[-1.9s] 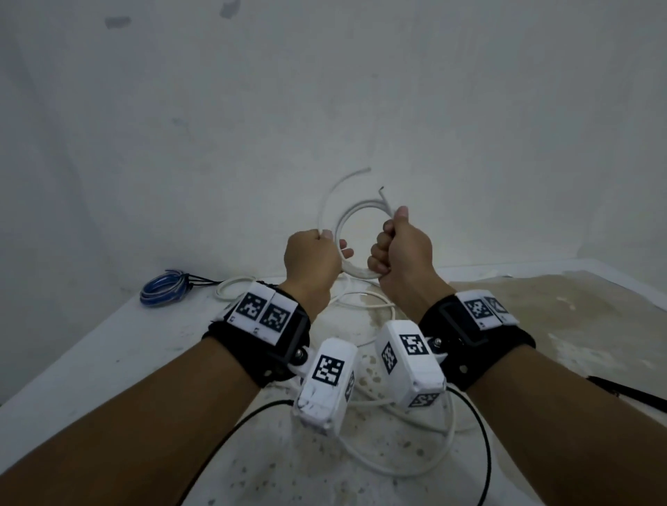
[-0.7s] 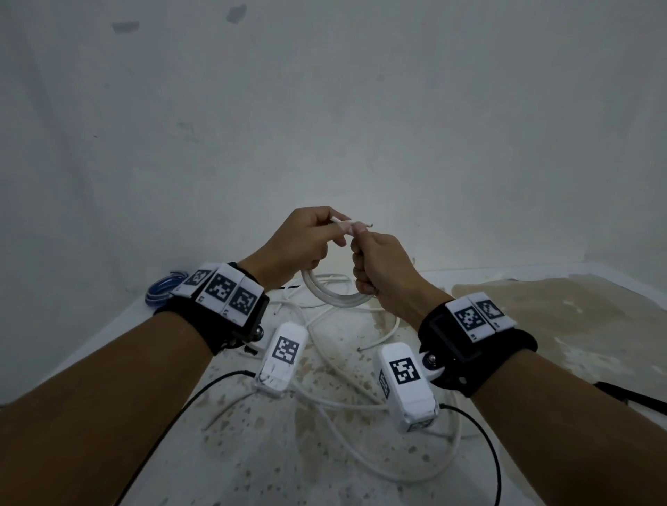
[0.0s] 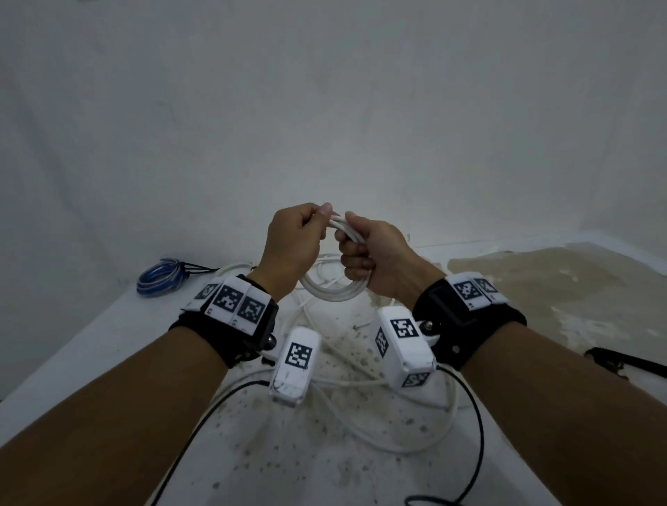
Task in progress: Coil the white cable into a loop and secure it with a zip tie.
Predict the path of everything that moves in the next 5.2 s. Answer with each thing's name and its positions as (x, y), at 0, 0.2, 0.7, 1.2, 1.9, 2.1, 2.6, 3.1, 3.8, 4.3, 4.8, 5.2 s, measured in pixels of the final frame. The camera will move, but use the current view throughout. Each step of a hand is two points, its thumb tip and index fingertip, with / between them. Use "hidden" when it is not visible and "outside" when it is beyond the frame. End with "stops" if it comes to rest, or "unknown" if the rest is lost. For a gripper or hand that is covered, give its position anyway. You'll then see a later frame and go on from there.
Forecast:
small white cable coil: (336, 261) (341, 272) (350, 287) (389, 306) (495, 352) (483, 346) (422, 329) (327, 331) (320, 338) (315, 337) (310, 334) (315, 337)
black zip tie: hidden hidden hidden hidden hidden hidden (459, 292) (327, 302) (318, 310) (307, 305) (292, 287) (306, 302)
left hand: (326, 202)/(336, 221) (337, 222)/(336, 242) (347, 241)/(349, 254) (382, 255)/(383, 269) (487, 291)/(489, 310) (475, 286)/(478, 304) (411, 277)/(411, 293) (316, 289)/(315, 303) (304, 294)/(314, 306) (294, 296)/(301, 316) (292, 298)/(297, 309) (293, 299)/(300, 316)
right hand: (348, 213)/(342, 238) (352, 227)/(352, 249) (362, 248)/(362, 266) (398, 261)/(391, 287) (629, 361)/(648, 370) (623, 333)/(644, 348) (455, 250)/(452, 250) (316, 271)/(322, 286) (303, 277)/(308, 294) (310, 284)/(303, 285) (288, 290)/(298, 296) (305, 282)/(310, 297)

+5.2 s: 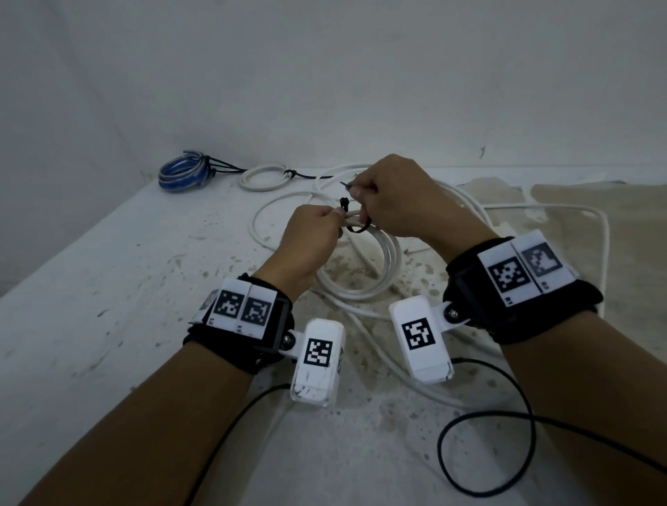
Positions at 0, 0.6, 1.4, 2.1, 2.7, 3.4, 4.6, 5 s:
small white cable coil: (359, 259) (356, 262) (361, 266) (371, 266) (381, 264) (397, 247) (425, 249) (411, 273)
black zip tie: (353, 215) (353, 226) (362, 230) (376, 214) (387, 196) (410, 163) (437, 155) (429, 184)
left hand: (337, 210)/(343, 232) (338, 216)/(346, 234) (351, 214)/(358, 242) (364, 206)/(363, 236) (369, 207)/(375, 235) (398, 179)/(389, 215) (436, 169)/(438, 199) (429, 195)/(416, 240)
right hand: (356, 188)/(359, 209) (351, 204)/(348, 208) (359, 203)/(362, 204) (376, 170)/(376, 188) (375, 173)/(389, 198) (396, 149)/(409, 174) (425, 143)/(431, 163) (417, 178)/(425, 176)

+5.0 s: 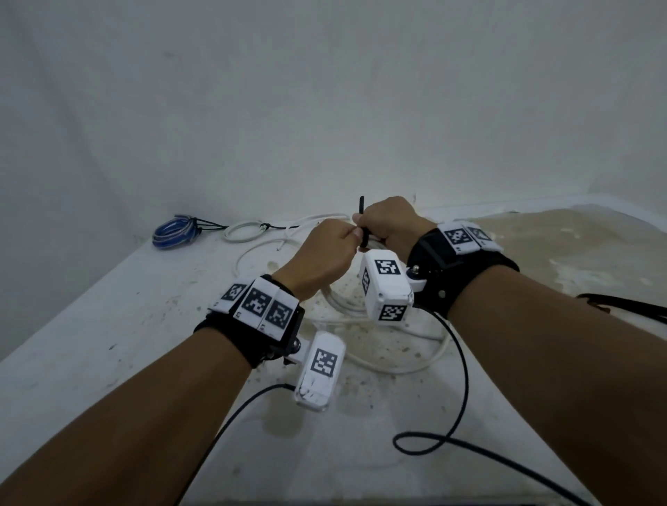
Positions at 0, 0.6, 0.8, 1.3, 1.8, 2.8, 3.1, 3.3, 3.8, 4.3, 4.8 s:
small white cable coil: (352, 282) (353, 295) (351, 280) (316, 262) (247, 203) (237, 227) stops
black zip tie: (363, 222) (364, 229) (352, 233) (313, 201) (272, 163) (257, 217) (258, 217) (279, 219) stops
long white cable: (354, 315) (354, 315) (354, 315) (354, 315) (354, 315) (354, 315) (354, 315) (354, 315) (354, 315) (392, 183) (416, 176)
left hand: (357, 228)/(350, 258) (361, 236)/(353, 264) (345, 230)/(350, 250) (301, 223)/(307, 227) (208, 189)/(226, 196) (208, 234)/(203, 240) (208, 233)/(203, 239) (213, 233)/(208, 239) (281, 233)/(284, 236) (358, 226)/(361, 226) (358, 202)/(356, 204)
right hand: (353, 218)/(357, 217) (360, 223)/(362, 222) (351, 214)/(343, 235) (305, 218)/(306, 222) (256, 171)/(257, 171) (239, 217)/(251, 229) (247, 215)/(254, 222) (274, 213)/(277, 223) (396, 242)/(415, 249) (402, 242)/(418, 244) (408, 240)/(416, 244)

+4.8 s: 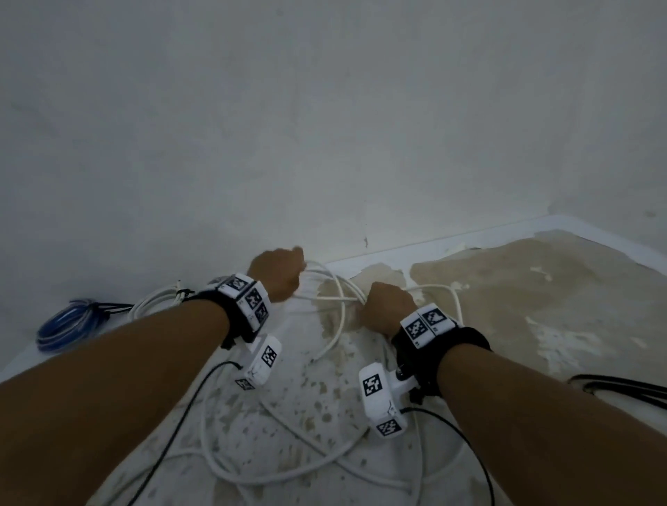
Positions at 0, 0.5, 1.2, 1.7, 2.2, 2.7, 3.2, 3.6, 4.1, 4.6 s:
long white cable: (333, 297) (292, 238) (258, 237) (289, 247) (318, 257) (328, 294) (337, 286) (332, 295) (346, 292) (354, 222)
left hand: (297, 265)/(295, 265) (224, 136)/(235, 154) (84, 120)/(108, 139) unknown
right hand: (361, 305)/(372, 307) (331, 298)/(348, 298) (285, 292)/(313, 335) unknown

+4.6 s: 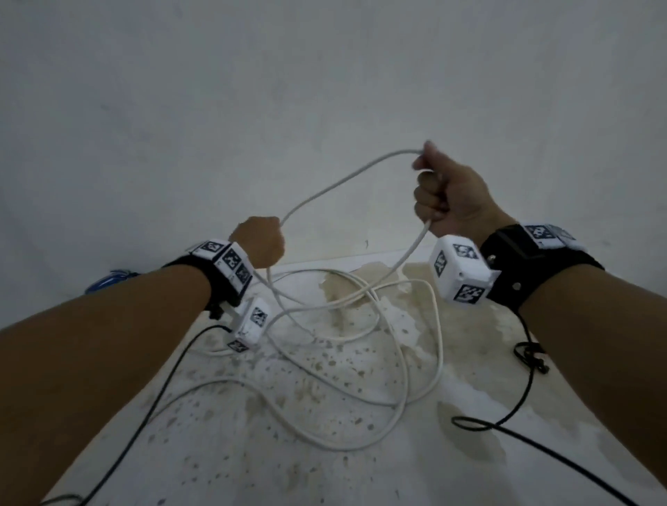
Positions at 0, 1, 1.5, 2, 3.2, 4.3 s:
long white cable: (360, 224) (285, 204) (271, 206) (274, 200) (348, 226) (302, 272)
left hand: (275, 234)/(271, 239) (220, 44)/(229, 97) (151, 83)/(162, 132) (200, 65)/(196, 120) (274, 271)/(265, 282) (241, 152)/(249, 147)
right hand: (426, 144)/(420, 168) (322, 288)/(312, 292) (338, 217)/(342, 244) (312, 214)/(320, 225) (386, 167)/(380, 193) (347, 242)/(364, 277)

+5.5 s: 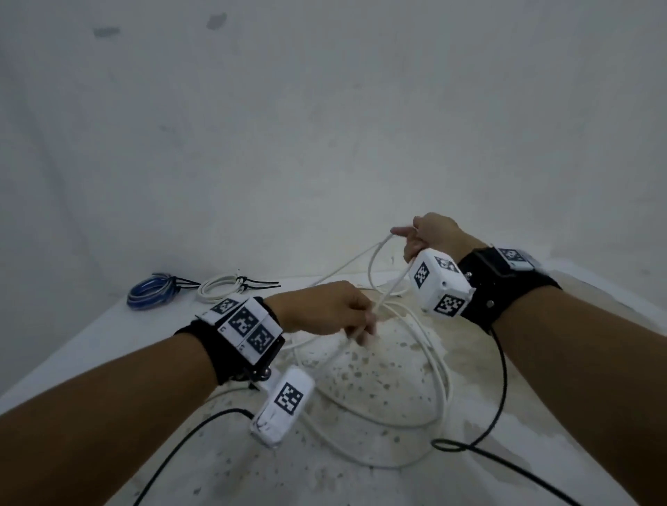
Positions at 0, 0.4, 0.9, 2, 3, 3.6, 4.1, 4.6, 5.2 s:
long white cable: (380, 289) (354, 303) (341, 294) (393, 294) (360, 294) (320, 286) (330, 287) (319, 282) (306, 280)
left hand: (376, 315)/(369, 334) (280, 286)/(262, 294) (317, 235)/(322, 240) (364, 309)/(354, 348) (293, 264)/(310, 257) (281, 229)/(293, 225) (261, 232)/(269, 230) (274, 236)/(282, 245) (274, 220)/(285, 227)
right hand: (416, 231)/(399, 233) (438, 278)/(436, 276) (372, 293)/(374, 297) (441, 230)/(432, 228) (415, 243)/(397, 247) (358, 243)/(364, 253) (411, 193)/(395, 194) (383, 198)/(369, 228) (341, 221)/(330, 221)

